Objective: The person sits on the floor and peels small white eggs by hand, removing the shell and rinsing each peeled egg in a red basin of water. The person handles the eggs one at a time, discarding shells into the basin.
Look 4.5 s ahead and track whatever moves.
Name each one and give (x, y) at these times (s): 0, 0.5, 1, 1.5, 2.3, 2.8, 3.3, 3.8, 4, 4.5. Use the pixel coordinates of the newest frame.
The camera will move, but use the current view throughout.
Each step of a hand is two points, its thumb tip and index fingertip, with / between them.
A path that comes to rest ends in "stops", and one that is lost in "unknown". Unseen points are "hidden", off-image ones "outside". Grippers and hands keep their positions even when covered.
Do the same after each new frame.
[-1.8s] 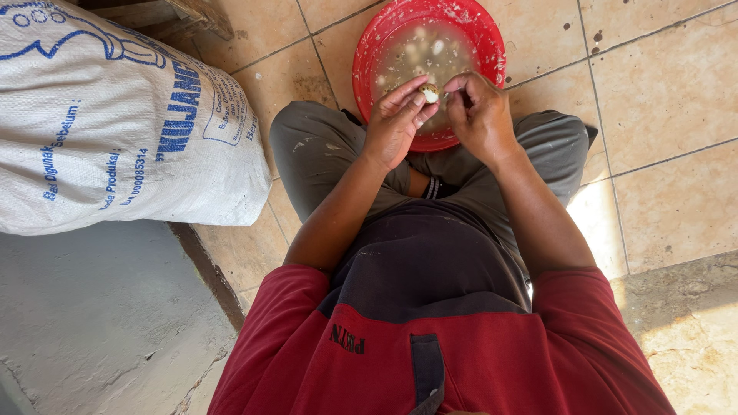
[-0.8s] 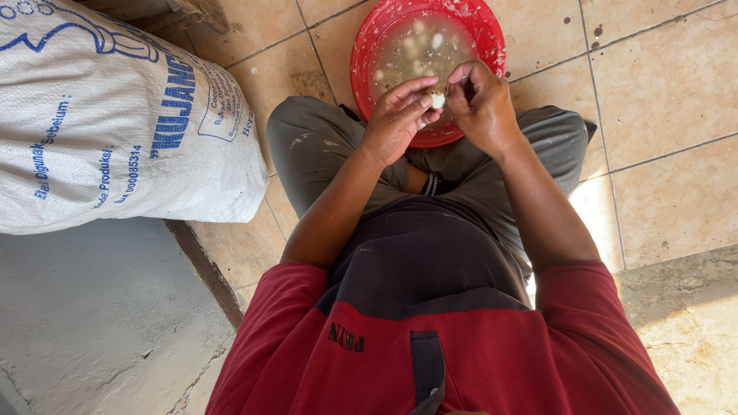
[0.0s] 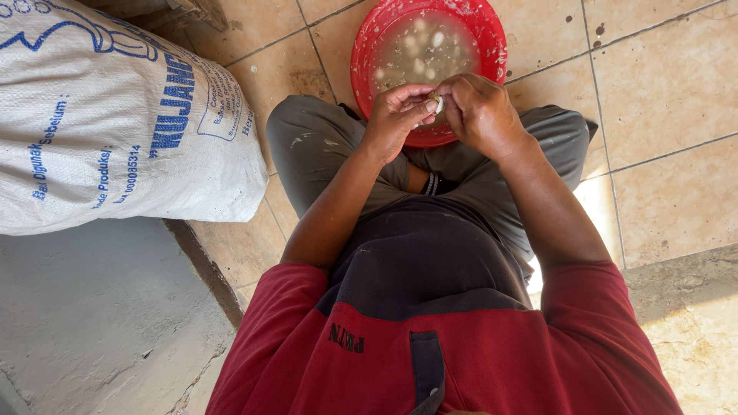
left hand: (430, 105)/(434, 91) (425, 94)/(433, 81) (428, 98)/(435, 87) (424, 96)/(432, 84) (427, 100)/(440, 86) (418, 96)/(433, 87) (416, 94)/(427, 84) (427, 100)/(431, 88) (421, 95)/(429, 84) (417, 93)/(428, 83)
right hand: (448, 97)/(447, 92) (455, 90)/(453, 85) (458, 92)/(455, 88) (454, 90)/(452, 86) (452, 87)/(451, 84) (458, 82)/(456, 80) (440, 95)/(440, 91) (444, 91)/(442, 91) (464, 75)/(463, 73) (438, 102)/(438, 93)

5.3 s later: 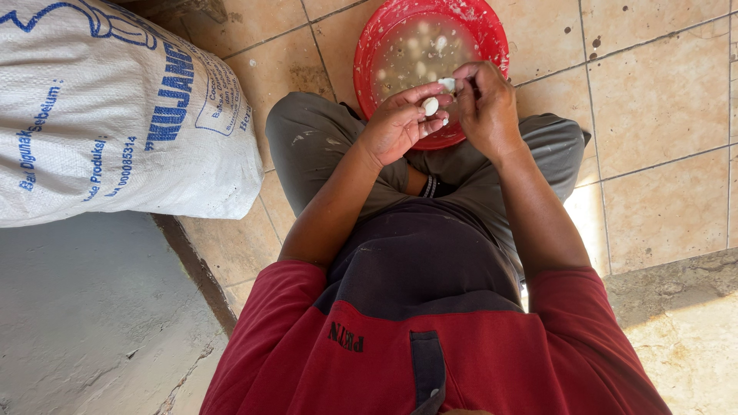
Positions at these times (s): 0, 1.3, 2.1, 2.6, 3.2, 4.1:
left hand: (424, 109)/(442, 87) outside (420, 79)/(423, 67) (429, 105)/(434, 88) (401, 80)/(398, 63) (393, 77)/(380, 65)
right hand: (464, 80)/(462, 76) (392, 52)/(389, 35) (416, 121)/(420, 116) (448, 99)/(445, 84) (419, 118)/(417, 106) (407, 123)/(404, 113)

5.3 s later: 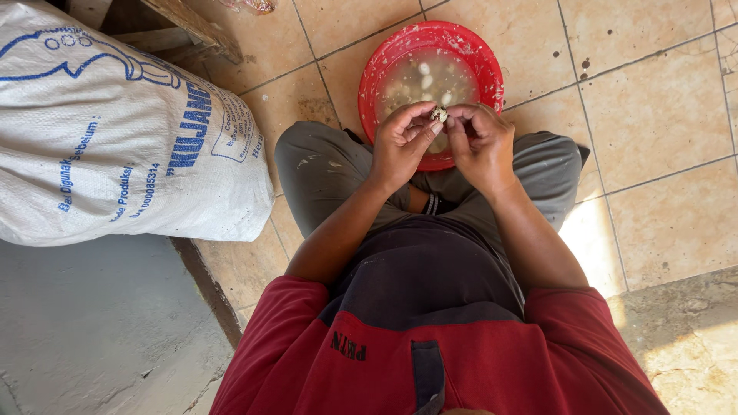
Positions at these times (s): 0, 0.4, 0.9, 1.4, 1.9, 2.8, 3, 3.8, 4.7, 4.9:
left hand: (438, 127)/(435, 104) (438, 128)/(439, 107) (423, 118)/(437, 105) (428, 126)/(435, 111) (424, 123)/(433, 106) (433, 127)/(444, 107) (430, 123)/(441, 111) (436, 132)/(432, 116) (439, 130)/(440, 113) (431, 126)/(442, 109)
right hand: (450, 120)/(451, 115) (453, 116)/(461, 112) (463, 104)/(460, 96) (451, 122)/(448, 112) (444, 122)/(448, 117) (457, 116)/(460, 110) (458, 115)/(458, 112) (445, 123)/(448, 118) (453, 119)/(458, 116) (457, 118)/(459, 113)

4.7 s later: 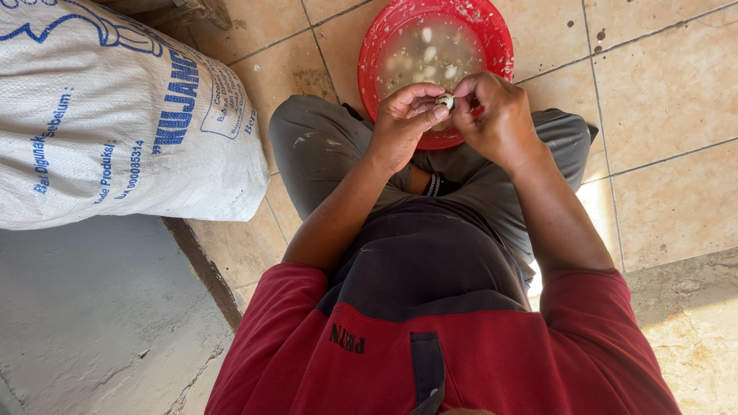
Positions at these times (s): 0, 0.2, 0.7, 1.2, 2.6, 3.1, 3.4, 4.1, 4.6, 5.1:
left hand: (443, 109)/(444, 91) (435, 105)/(447, 86) (436, 107)/(439, 87) (445, 111)/(442, 95) (446, 114)/(448, 89) (431, 99)/(441, 86) (437, 107)/(446, 96) (429, 100)/(443, 85) (437, 102)/(448, 88) (441, 105)/(449, 90)
right hand: (458, 98)/(465, 94) (464, 96)/(466, 90) (464, 91)/(460, 86) (455, 95)/(456, 88) (468, 92)/(466, 90) (476, 87)/(468, 82) (456, 103)/(457, 98) (478, 82)/(468, 82) (459, 99)/(457, 93) (459, 99)/(458, 92)

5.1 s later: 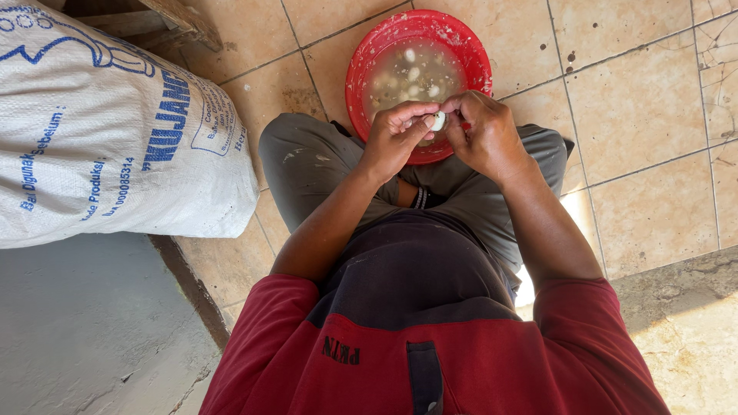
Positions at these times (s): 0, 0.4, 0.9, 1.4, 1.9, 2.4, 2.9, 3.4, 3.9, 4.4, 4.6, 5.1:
small quail egg: (437, 120) (436, 120) (439, 124) (421, 109) (433, 113) (436, 121) (435, 123) (439, 131) (438, 137) (425, 115) (430, 116) (438, 121)
left hand: (432, 120)/(440, 106) (432, 119)/(439, 105) (427, 123)/(441, 110) (410, 106)/(419, 94) (427, 122)/(422, 107) (421, 118)/(436, 109) (422, 120)/(435, 109) (429, 128)/(439, 119) (433, 133)/(440, 128) (414, 114)/(424, 105) (418, 117)/(426, 100) (429, 127)/(434, 110)
right hand: (449, 114)/(448, 108) (450, 115)/(448, 110) (456, 112)/(453, 109) (470, 98)/(462, 98) (444, 120)/(445, 110) (455, 122)/(455, 116) (444, 127)/(446, 119) (459, 112)/(459, 108) (449, 126)/(453, 123) (449, 125)/(455, 124) (444, 122)/(446, 117) (455, 116)/(456, 110)

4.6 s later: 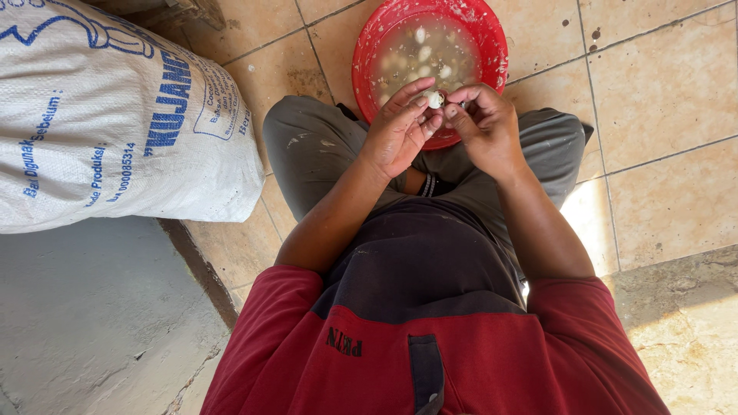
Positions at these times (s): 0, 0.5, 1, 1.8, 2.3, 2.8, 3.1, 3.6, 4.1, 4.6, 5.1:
small quail egg: (434, 100) (441, 106) (436, 108) (430, 115) (435, 113) (440, 111) (430, 97) (416, 48) hidden hidden hidden
left hand: (421, 102)/(429, 83) (432, 113)/(437, 94) (436, 113)/(442, 91) (435, 123)/(437, 91) (435, 119)/(436, 88) (440, 120)/(444, 89) (427, 107)/(432, 76) (409, 46)/(397, 39) (408, 74)/(396, 61) (395, 65)/(400, 45) (399, 86)/(406, 67)
right hand: (447, 107)/(450, 101) (459, 101)/(460, 95) (453, 115)/(454, 106) (443, 118)/(444, 109) (442, 115)/(445, 106) (454, 104)/(457, 98) (480, 88)/(478, 84) (459, 77)/(455, 63) (408, 117)/(408, 105) (455, 78)/(455, 63) (441, 95)/(442, 78)

